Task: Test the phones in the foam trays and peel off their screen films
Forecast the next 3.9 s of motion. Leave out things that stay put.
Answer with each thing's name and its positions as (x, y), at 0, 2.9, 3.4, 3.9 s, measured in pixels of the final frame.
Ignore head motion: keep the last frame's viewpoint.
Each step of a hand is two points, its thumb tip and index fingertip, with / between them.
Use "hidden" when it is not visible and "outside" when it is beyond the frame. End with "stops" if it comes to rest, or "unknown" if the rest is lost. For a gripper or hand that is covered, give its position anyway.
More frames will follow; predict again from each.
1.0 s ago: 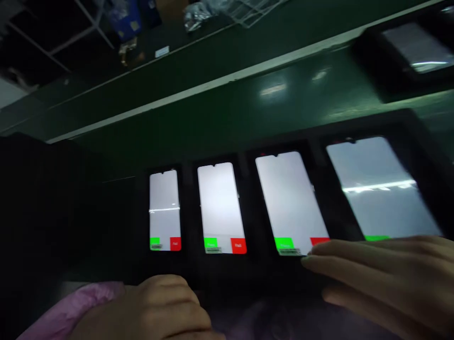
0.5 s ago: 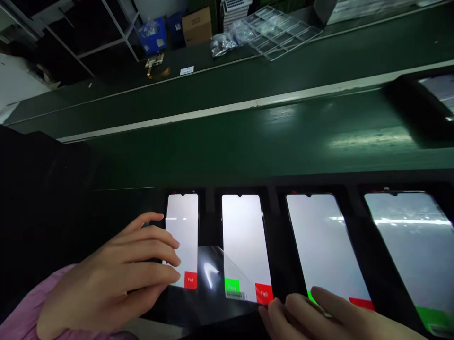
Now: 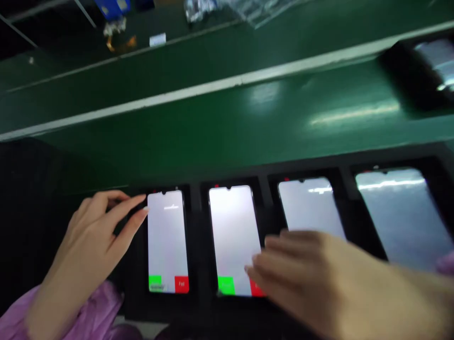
clear screen film with label: (167, 241) (167, 241) (170, 178) hidden
left hand: (144, 211)/(145, 197) (93, 226)/(107, 224) (103, 218)/(119, 212) (99, 244)/(120, 233)

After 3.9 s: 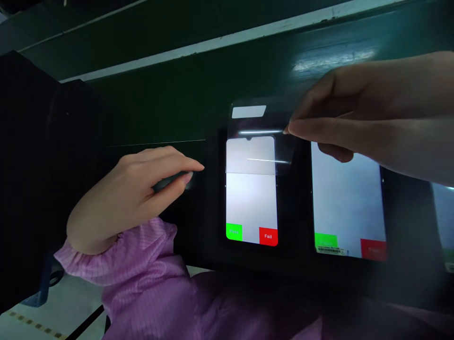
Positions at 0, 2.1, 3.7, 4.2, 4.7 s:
left hand: (191, 178)/(207, 172) (321, 279)/(383, 276) (289, 250)/(283, 212) (338, 290)/(346, 255) (250, 275)/(246, 240)

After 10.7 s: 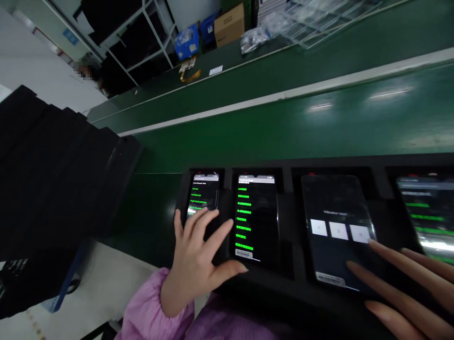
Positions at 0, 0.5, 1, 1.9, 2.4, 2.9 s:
left hand: (239, 261)/(228, 222) (242, 265)/(247, 236) unknown

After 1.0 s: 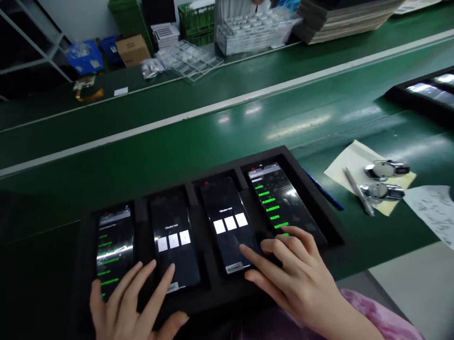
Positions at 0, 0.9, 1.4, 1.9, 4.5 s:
black foam tray with four phones: (202, 236) (202, 236) (202, 236) (202, 236) (190, 227)
right hand: (251, 262)/(244, 247) (334, 254)/(305, 232) (274, 297)/(251, 255) (240, 300)/(225, 268) unknown

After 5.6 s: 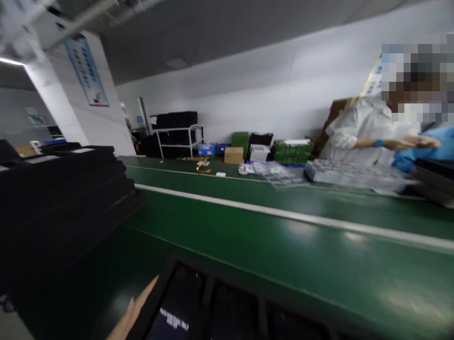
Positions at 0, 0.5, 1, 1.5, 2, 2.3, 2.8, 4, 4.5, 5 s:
black foam tray with four phones: hidden (261, 256) (260, 270) stops

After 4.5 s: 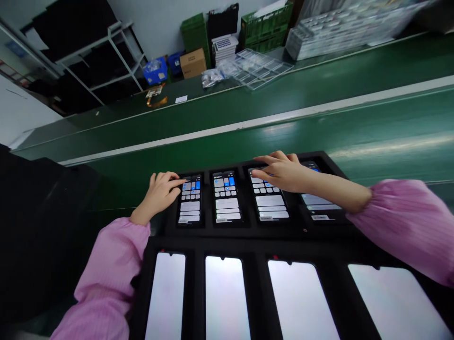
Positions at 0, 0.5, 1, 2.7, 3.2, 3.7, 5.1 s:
black foam tray with four phones: (248, 196) (248, 196) (248, 196) (251, 180) (275, 152) stops
black foam tray with four phones: (259, 302) (259, 302) (259, 302) (259, 302) (253, 319) (256, 286) (256, 286)
left hand: (176, 187)/(186, 183) (179, 189)/(187, 188) (188, 188)/(196, 186) (183, 178)/(181, 184) unknown
right hand: (251, 172)/(259, 183) (264, 164)/(264, 173) (297, 168)/(292, 177) (358, 162)/(336, 174) outside/(415, 256) (349, 226)/(341, 223) (380, 254)/(381, 223)

